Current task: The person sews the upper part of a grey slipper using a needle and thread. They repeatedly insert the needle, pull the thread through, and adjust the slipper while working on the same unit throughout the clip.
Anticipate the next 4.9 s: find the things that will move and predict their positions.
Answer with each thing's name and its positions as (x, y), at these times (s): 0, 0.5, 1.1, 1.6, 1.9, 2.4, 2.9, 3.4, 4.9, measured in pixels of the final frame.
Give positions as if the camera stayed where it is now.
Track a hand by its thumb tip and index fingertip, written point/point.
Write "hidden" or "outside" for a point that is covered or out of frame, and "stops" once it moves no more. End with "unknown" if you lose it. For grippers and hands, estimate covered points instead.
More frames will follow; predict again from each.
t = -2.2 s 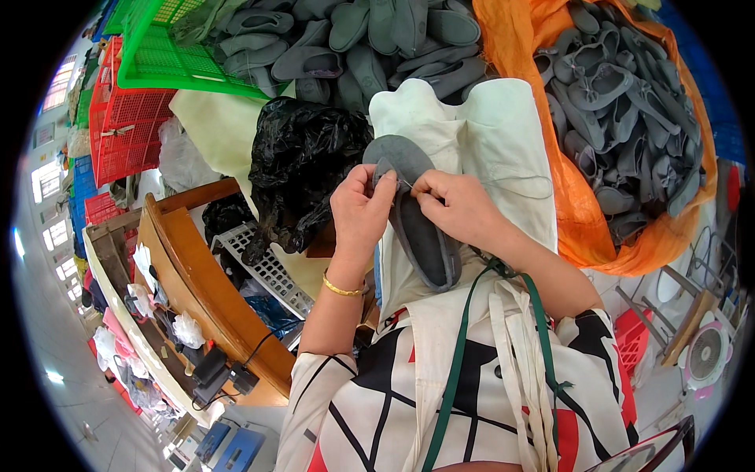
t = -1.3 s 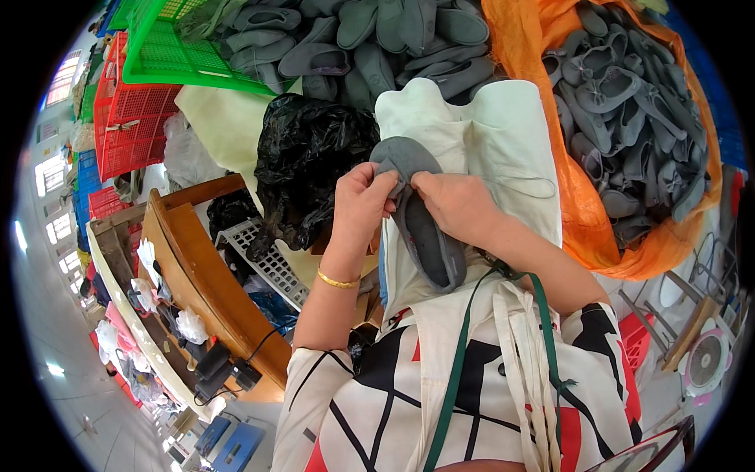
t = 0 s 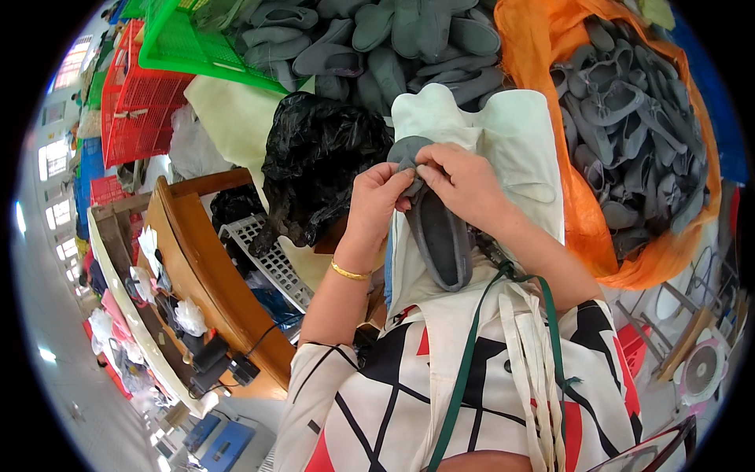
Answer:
grey slipper: (436, 218) (434, 216) (434, 213) (424, 215) (436, 214) (432, 216) (425, 229) (448, 275) (468, 262)
needle with thread: (416, 168) (447, 149) (561, 149) (469, 153) (473, 152) (462, 111) (440, 184) (499, 239) (486, 229)
left hand: (411, 171)/(415, 175) (411, 169)/(413, 176) (392, 161)/(395, 178) (390, 167)/(386, 182) (420, 203)/(426, 191) (411, 189)/(407, 159) (413, 186)/(421, 167) (467, 229)/(478, 216) (478, 231)/(472, 237)
right hand: (426, 170)/(430, 167) (462, 126)/(459, 139) (583, 144)/(582, 135) (470, 175)/(476, 172) (471, 170)/(482, 170) (467, 116)/(477, 124) (455, 154)/(462, 180) (516, 228)/(509, 249) (497, 233)/(498, 230)

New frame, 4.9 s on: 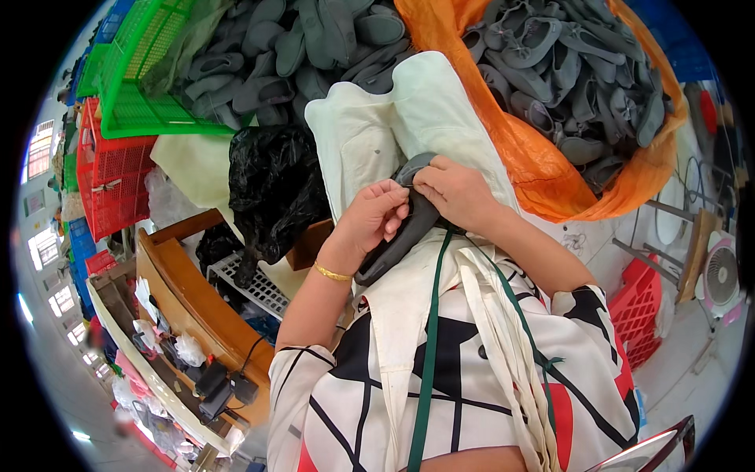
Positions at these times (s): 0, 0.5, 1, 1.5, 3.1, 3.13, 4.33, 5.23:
needle with thread: (410, 188) (400, 188) (577, 176) (584, 173) (411, 183) (410, 183) (603, 161) (586, 114)
left hand: (405, 193)/(402, 200) (406, 188)/(404, 197) (392, 183)/(393, 193) (409, 188)/(403, 179) (406, 196)/(403, 200) (403, 194)/(401, 197) (408, 190)/(406, 186) (408, 179)/(402, 176)
right hand: (423, 189)/(423, 186) (413, 189)/(418, 187) (591, 168)/(592, 174) (608, 168)/(604, 174) (426, 189)/(423, 184) (425, 188)/(422, 183) (631, 157)/(628, 160) (608, 110)/(607, 107)

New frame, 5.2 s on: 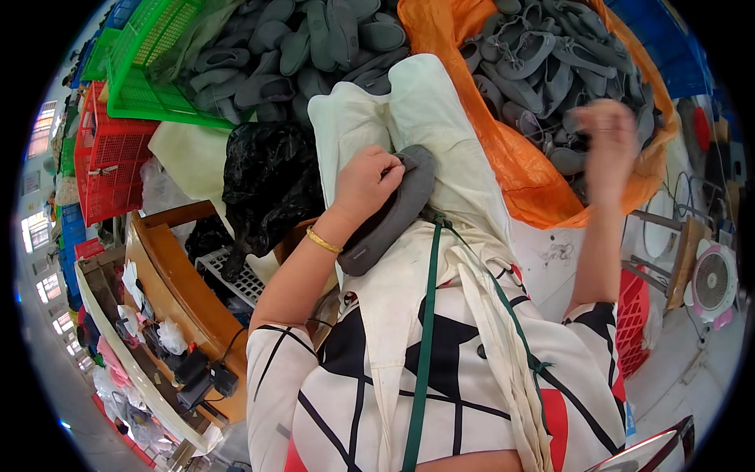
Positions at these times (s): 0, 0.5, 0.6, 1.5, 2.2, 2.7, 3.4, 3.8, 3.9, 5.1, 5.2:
grey slipper: (394, 212) (393, 212) (394, 212) (395, 212) (393, 211) (404, 206) (401, 186) (361, 199) (361, 203) (364, 201) (371, 195)
needle with thread: (573, 116) (431, 174) (429, 190) (414, 176) (414, 179) (439, 182) (520, 130) (394, 191) (393, 191) (413, 170) (421, 178)
left hand: (401, 171)/(396, 169) (401, 168)/(398, 170) (402, 167)/(401, 169) (403, 164)/(406, 167) (404, 165)/(406, 168) (405, 199)/(401, 196) (405, 190)/(407, 188) (394, 225)/(397, 217) (396, 227)/(399, 220) (396, 217)/(385, 224) (392, 209)/(389, 213)
right hand: (595, 112)/(594, 109) (437, 177)/(447, 171) (431, 201)/(450, 190) (422, 183)/(439, 178) (418, 193)/(433, 183) (444, 191)/(450, 183) (529, 131)/(523, 122) (398, 203)/(405, 192) (396, 201)/(407, 192) (409, 183)/(421, 175) (420, 193)/(433, 190)

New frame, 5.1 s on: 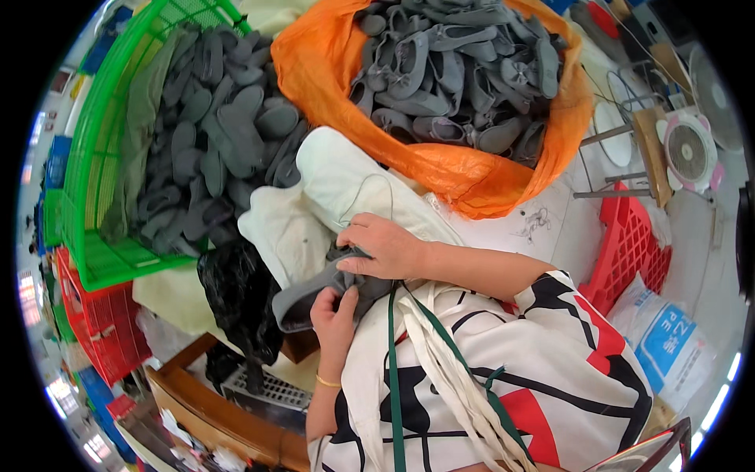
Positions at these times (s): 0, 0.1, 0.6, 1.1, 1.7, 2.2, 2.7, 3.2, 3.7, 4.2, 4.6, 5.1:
grey slipper: (321, 291) (321, 283) (414, 60) (474, 126) stops
grey fabric bow: hidden hidden hidden hidden (333, 249) (343, 269) (340, 274) (345, 293) (347, 296) (355, 303) (359, 302) (342, 297)
needle with thread: (342, 250) (355, 251) (468, 100) (392, 199) (346, 241) (342, 264) (348, 222) (350, 283) (351, 288) (355, 295) (351, 296) (341, 287)
left hand: (354, 291)/(348, 301) (346, 287)/(345, 292) (331, 271)/(326, 262) (344, 247)/(341, 243) (331, 270)/(318, 266) (349, 281)/(350, 280) (339, 286)/(333, 276) (339, 300)/(330, 289) (344, 301)/(334, 290) (353, 308)/(346, 297) (362, 306)/(354, 296) (355, 295)/(349, 287)
right hand: (344, 263)/(352, 249) (359, 265)/(371, 254) (474, 92)/(469, 87) (396, 194)/(393, 199) (346, 250)/(347, 252) (347, 269)/(348, 265) (349, 232)/(347, 234) (362, 280)/(354, 280) (363, 283)/(357, 285) (363, 292)/(360, 295) (355, 296)/(341, 284) (351, 293)/(348, 288)

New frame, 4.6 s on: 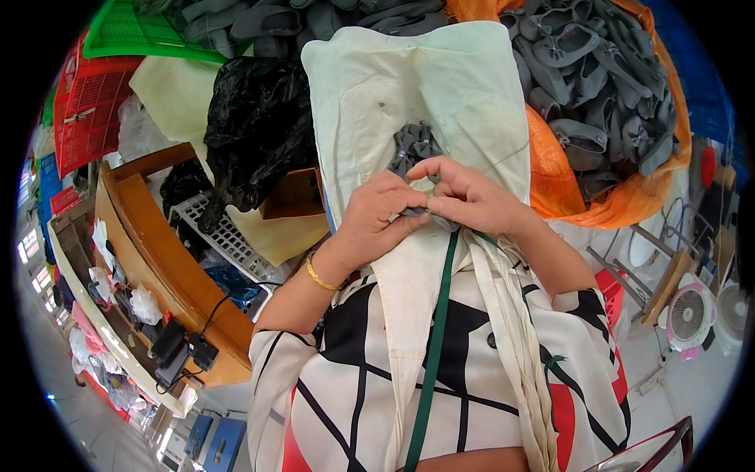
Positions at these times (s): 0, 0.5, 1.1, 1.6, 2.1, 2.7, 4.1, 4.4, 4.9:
grey slipper: hidden hidden hidden hidden (353, 48) (353, 48) (343, 52) (373, 153) (369, 131)
grey fabric bow: (427, 214) (407, 195) (398, 148) (431, 125) (511, 73) (508, 73) (489, 50) (430, 87) (423, 83)
needle with thread: (422, 201) (419, 185) (652, 133) (450, 116) hidden hidden hidden (445, 95) (435, 105)
left hand: (425, 219)/(428, 205) (418, 201)/(418, 188) (382, 155)/(377, 149) (431, 130)/(431, 130) (343, 71)/(348, 73) (360, 71)/(362, 61) (335, 74)/(333, 54) (385, 187)/(369, 163) (395, 135)/(388, 114)
right hand: (432, 205)/(415, 181) (424, 199)/(428, 192) (680, 134)/(681, 142) (462, 129)/(461, 115) (523, 78)/(522, 76) (518, 78)/(518, 75) (499, 53)/(500, 55) (448, 87)/(441, 90) (444, 85)/(431, 90)

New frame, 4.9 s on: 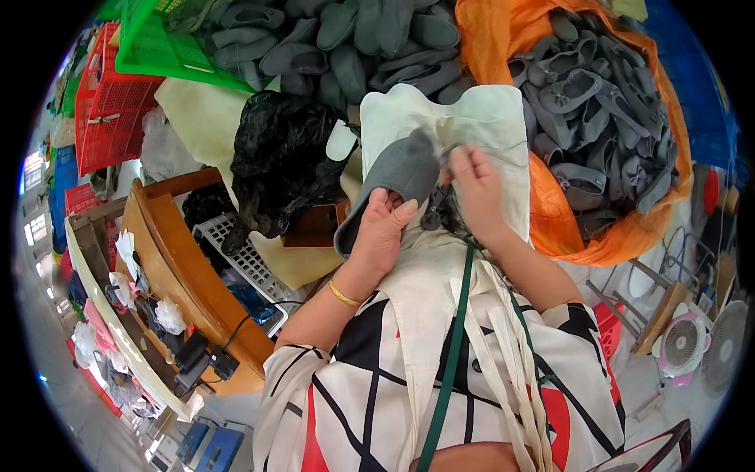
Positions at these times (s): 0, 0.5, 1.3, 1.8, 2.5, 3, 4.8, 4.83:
grey slipper: (389, 189) (388, 192) (388, 191) (388, 191) (388, 191) (387, 191) (440, 201) (440, 202)
grey fabric bow: (436, 151) (395, 195) (394, 196) (395, 196) (395, 198) (394, 199) (426, 204) (428, 204)
needle with thread: (446, 171) (420, 187) (412, 186) (412, 186) (412, 186) (411, 186) hidden hidden
left hand: (411, 198)/(407, 176) (397, 179)/(397, 169) (398, 182)/(396, 174) (397, 182)/(395, 173) (397, 183)/(397, 173) (397, 182)/(397, 174) (439, 216)/(420, 217) (439, 218)/(421, 216)
right hand: (454, 154)/(443, 157) (432, 193)/(429, 189) (428, 194)/(423, 188) (428, 195)/(423, 189) (425, 196)/(422, 190) (422, 194)/(419, 185) (636, 217)/(630, 222) (633, 217)/(627, 222)

